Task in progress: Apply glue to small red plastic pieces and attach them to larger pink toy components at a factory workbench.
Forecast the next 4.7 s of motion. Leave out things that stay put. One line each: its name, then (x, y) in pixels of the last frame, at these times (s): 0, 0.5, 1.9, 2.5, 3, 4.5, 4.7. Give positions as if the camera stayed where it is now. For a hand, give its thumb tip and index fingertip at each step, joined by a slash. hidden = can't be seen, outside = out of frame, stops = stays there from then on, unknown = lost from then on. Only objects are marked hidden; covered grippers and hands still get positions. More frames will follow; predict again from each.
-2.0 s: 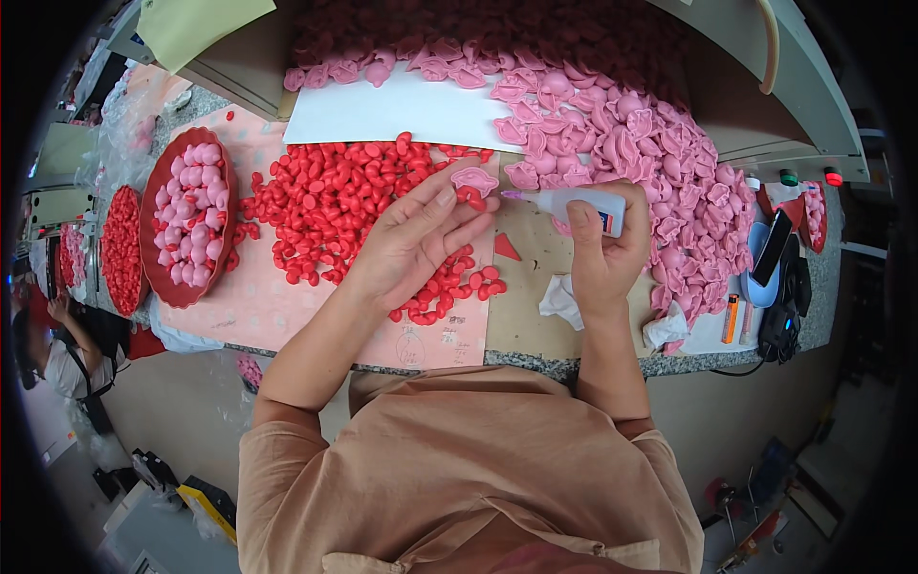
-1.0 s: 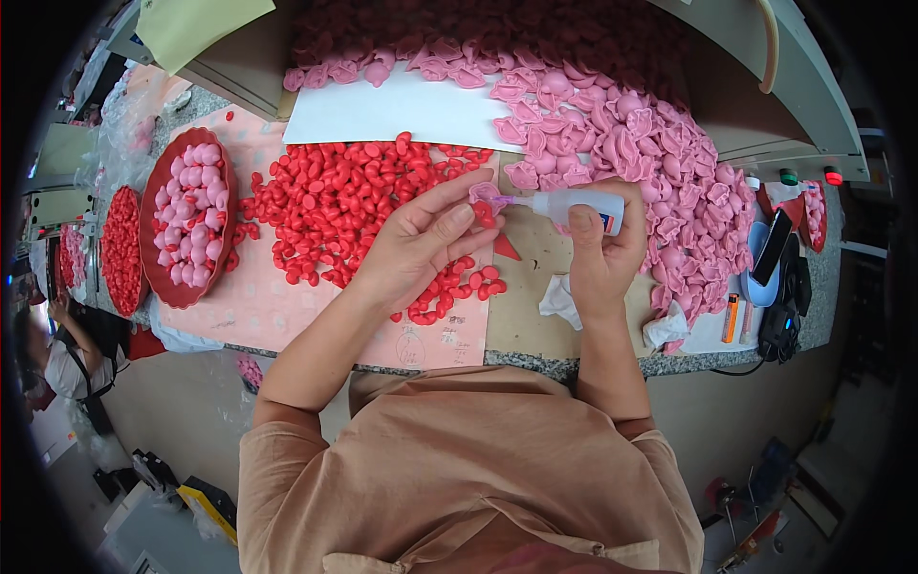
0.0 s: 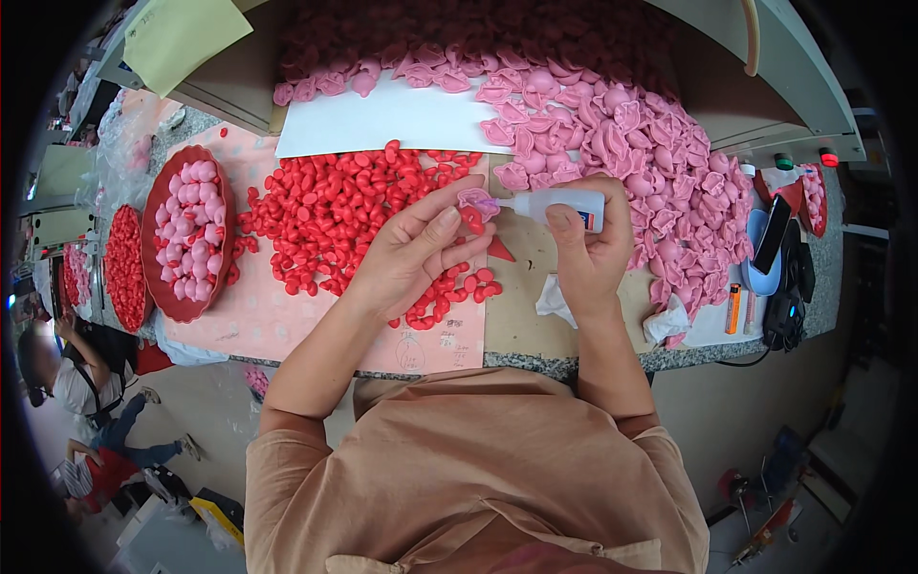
small glue bottle with purple nozzle: (556, 208) (640, 233) (585, 234) (530, 250) (543, 217) (519, 237) (501, 227)
pink toy half-shell with red feet: (476, 208) (448, 190) (465, 212) (468, 222) (481, 222) (435, 217) (416, 210)
pink toy half-shell: hidden hidden (527, 207) (476, 216) (492, 217) (445, 217) (422, 215)
left hand: (452, 212)/(474, 182) (415, 189)/(449, 164) (437, 208)/(469, 184) (448, 214)/(475, 190) (454, 217)/(475, 195) (403, 227)/(414, 202) (387, 217)/(407, 190)
right hand: (550, 207)/(564, 194) (606, 221)/(627, 209) (531, 233)/(535, 194) (487, 239)/(480, 201) (501, 223)/(488, 201) (456, 241)/(462, 203) (446, 229)/(442, 207)

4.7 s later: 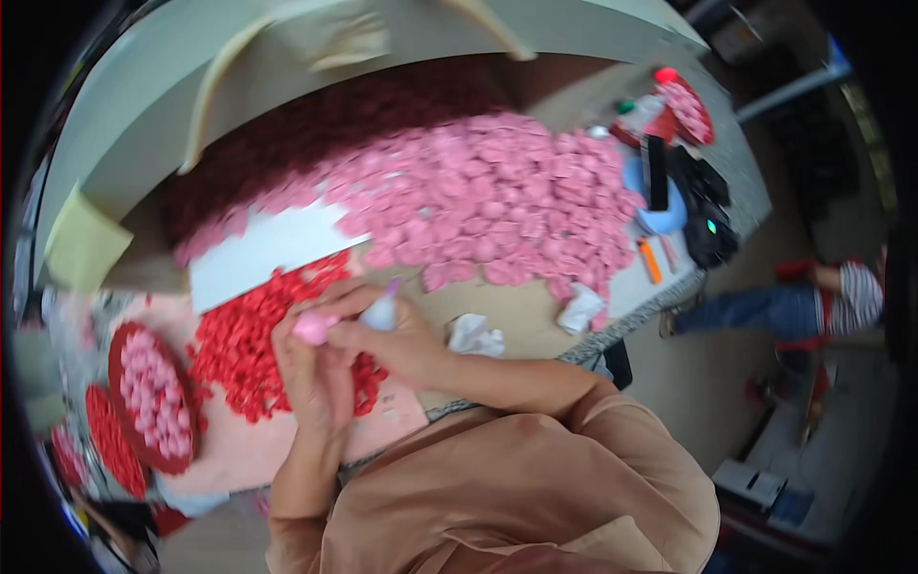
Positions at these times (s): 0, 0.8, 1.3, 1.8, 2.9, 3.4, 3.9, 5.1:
small glue bottle with purple nozzle: (380, 313) (364, 320) (423, 295) (419, 299) (417, 301) (412, 309) (412, 310) (412, 294)
pink toy half-shell with red feet: (310, 327) (308, 321) (359, 301) (356, 302) (360, 300) (357, 304) (356, 306) (351, 294)
pink toy half-shell: (316, 329) (313, 322) (363, 300) (360, 300) (362, 301) (357, 306) (355, 308) (350, 296)
left hand: (291, 341)/(298, 312) (327, 329)/(336, 315) (362, 316)/(344, 284) (364, 319)/(344, 286) (355, 317)/(344, 277) (354, 320)/(344, 286) (351, 322)/(342, 289) (346, 312)/(340, 274)
right hand: (337, 333)/(327, 317) (331, 338)/(314, 315) (378, 303)/(368, 275) (378, 312)/(367, 290) (373, 316)/(367, 280) (369, 317)/(362, 284) (370, 317)/(361, 286) (370, 313)/(362, 273)

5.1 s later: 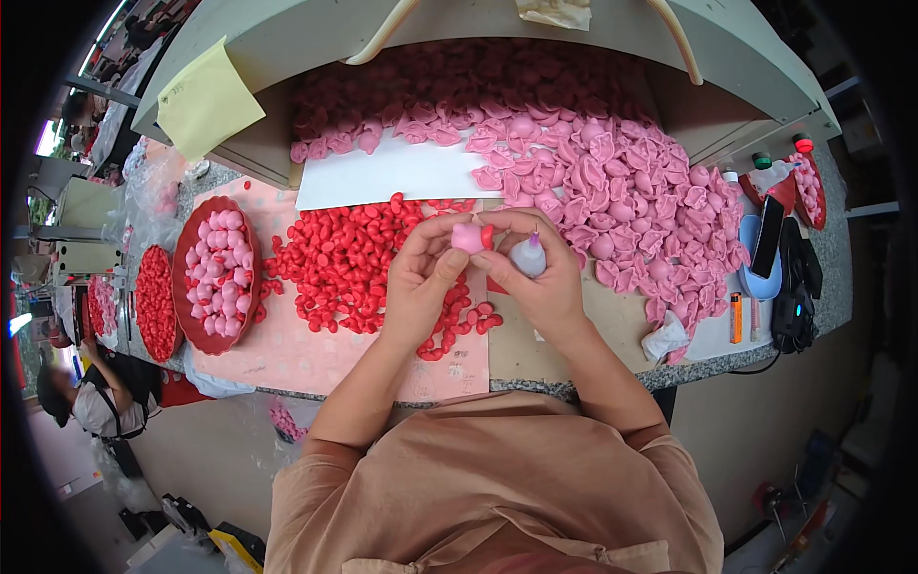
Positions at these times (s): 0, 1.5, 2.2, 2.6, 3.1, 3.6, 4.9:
small glue bottle with purple nozzle: (528, 257) (536, 236) stops
pink toy half-shell: (468, 238) (484, 236) stops
right hand: (481, 261)/(487, 220) (498, 239)/(488, 220) stops

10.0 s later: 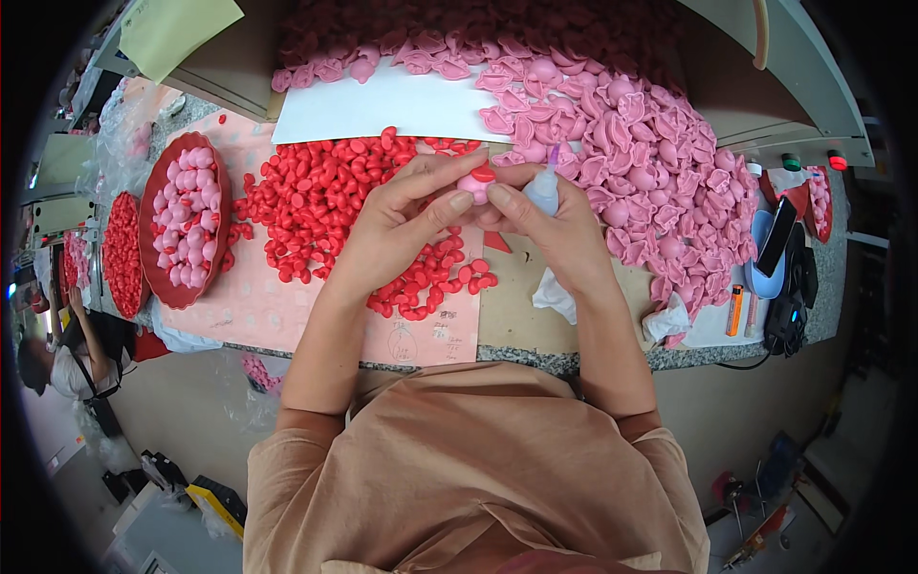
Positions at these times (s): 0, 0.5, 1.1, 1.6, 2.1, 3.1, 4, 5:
left hand: (465, 198)/(476, 156) (461, 194)/(468, 164) (461, 196)/(471, 176) (461, 199)/(474, 177) (461, 198)/(473, 173) (466, 194)/(476, 167) (459, 193)/(473, 167) (465, 205)/(471, 180)

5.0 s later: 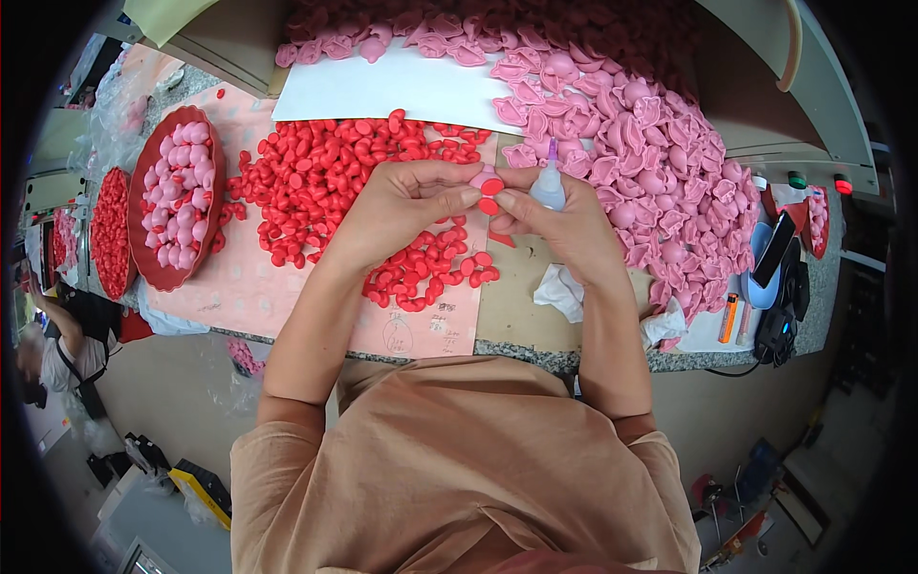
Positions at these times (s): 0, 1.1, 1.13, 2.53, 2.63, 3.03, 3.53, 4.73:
small glue bottle with purple nozzle: (548, 185) (548, 181) (548, 181) (549, 182) (549, 182) (548, 182) (566, 195) (602, 185)
left hand: (472, 196)/(479, 171) (470, 189)/(480, 170) (470, 189)/(480, 170) (471, 193)/(479, 170) (471, 193)/(479, 170) (471, 190)/(478, 170) (472, 192)/(488, 151) (199, 201)/(194, 168)
right hand: (507, 196)/(498, 179) (507, 191)/(495, 175) (507, 191)/(495, 174) (506, 191)/(496, 176) (506, 192)/(496, 176) (506, 191)/(497, 175) (515, 196)/(503, 157) (553, 165)/(543, 137)

